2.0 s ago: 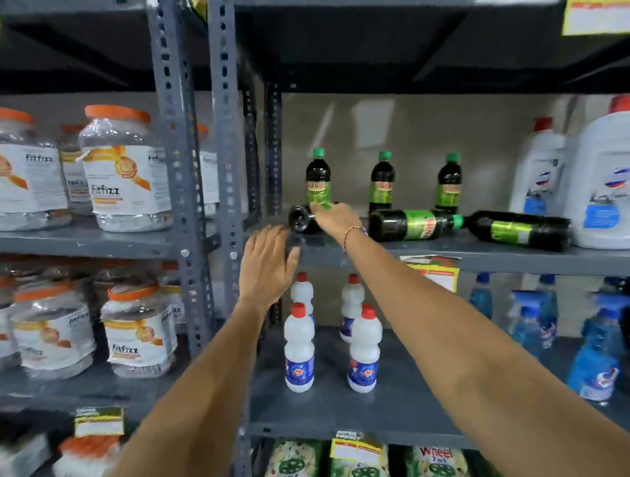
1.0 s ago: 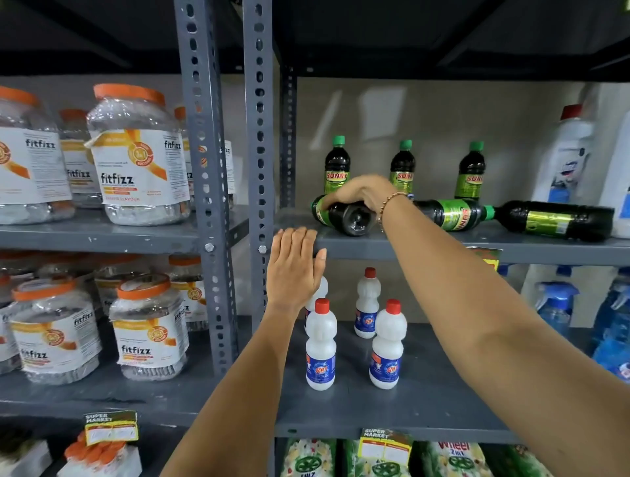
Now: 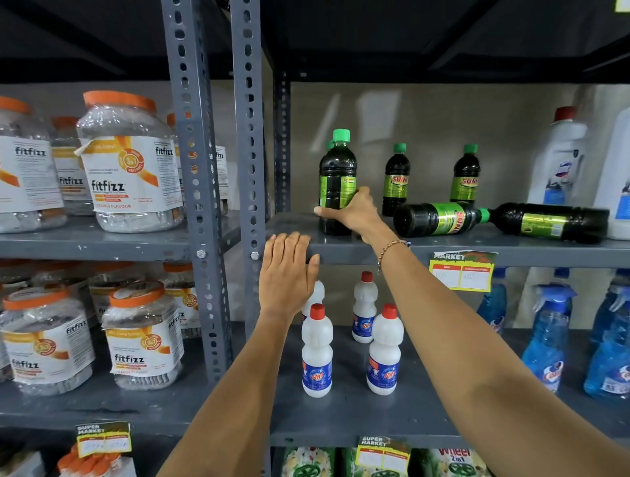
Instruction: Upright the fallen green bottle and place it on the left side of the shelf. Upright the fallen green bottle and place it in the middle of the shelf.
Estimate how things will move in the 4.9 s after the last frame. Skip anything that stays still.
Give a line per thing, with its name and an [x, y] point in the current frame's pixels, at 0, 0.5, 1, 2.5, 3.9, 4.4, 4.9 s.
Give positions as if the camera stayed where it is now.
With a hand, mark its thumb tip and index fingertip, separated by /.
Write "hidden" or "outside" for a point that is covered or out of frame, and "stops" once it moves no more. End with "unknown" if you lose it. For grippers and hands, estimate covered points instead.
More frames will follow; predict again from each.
dark Sunny bottle with green cap: [338, 186] [341, 185] [340, 186] [341, 186] [353, 185] stops
dark Sunny bottle with green cap: [439, 219] [439, 219] [439, 219] [439, 219] [446, 216] [436, 188] [428, 186]
left hand: [311, 250]/[299, 239] [311, 250]/[299, 240] [311, 252]/[298, 240] [340, 221]/[324, 203] [409, 251]/[391, 238] [405, 256]/[387, 242] [406, 257]/[388, 242]
right hand: [318, 211]/[351, 196] [316, 216]/[341, 207] [325, 220]/[354, 204] [348, 223]/[349, 212] [430, 191]/[441, 201] [426, 181]/[437, 181] [420, 212]/[438, 194]

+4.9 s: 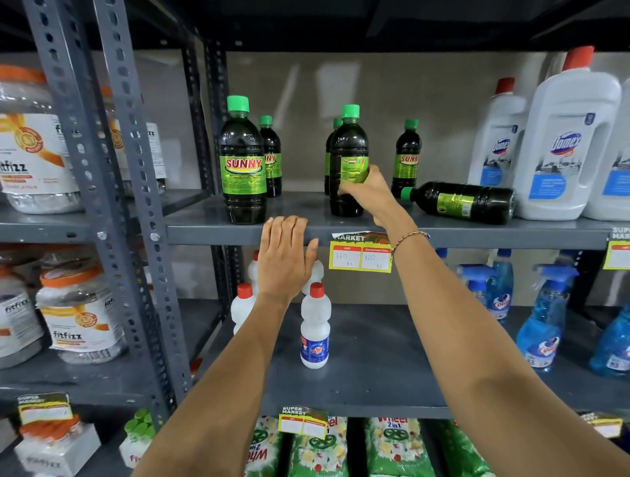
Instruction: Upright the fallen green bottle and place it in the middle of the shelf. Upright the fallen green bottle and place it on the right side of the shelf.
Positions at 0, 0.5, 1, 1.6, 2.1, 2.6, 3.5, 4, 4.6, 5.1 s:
dark Sunny bottle with green cap: [460, 203] [460, 203] [460, 203] [460, 203] [460, 203] [460, 203] [460, 203] [460, 203] [459, 198] [445, 166]
left hand: [310, 238]/[296, 223] [311, 238]/[297, 223] [310, 238]/[296, 224] [311, 240]/[298, 224] [313, 219]/[305, 214] [341, 201]/[336, 193] [337, 201]/[325, 194] [436, 235]/[421, 218] [427, 239]/[409, 222] [432, 235]/[408, 222]
right hand: [334, 192]/[360, 173] [336, 196]/[362, 177] [333, 202]/[359, 182] [334, 206]/[355, 186] [337, 203]/[357, 185] [354, 200]/[353, 188] [369, 203]/[369, 188] [466, 183]/[461, 174] [443, 201]/[465, 192] [431, 188]/[450, 174]

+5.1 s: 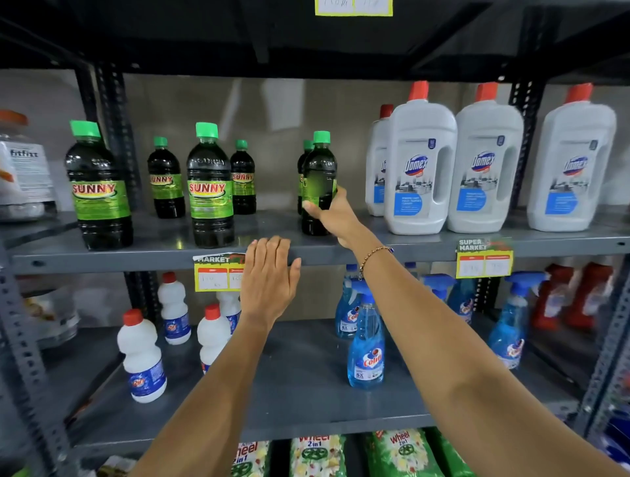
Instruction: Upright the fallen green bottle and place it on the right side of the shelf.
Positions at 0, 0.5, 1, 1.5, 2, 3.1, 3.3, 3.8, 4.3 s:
left hand: [294, 254]/[280, 241] [293, 256]/[279, 242] [293, 256]/[279, 243] [294, 256]/[280, 242] [297, 253]/[283, 246] [316, 221]/[303, 209] [309, 219]/[295, 207] [209, 221]/[193, 225] [208, 235]/[196, 218]
right hand: [304, 207]/[330, 193] [300, 216]/[335, 200] [305, 218]/[327, 205] [293, 222]/[318, 210] [291, 217]/[337, 201] [327, 224]/[333, 211] [332, 218]/[339, 208] [218, 228]/[234, 218] [216, 230]/[230, 216]

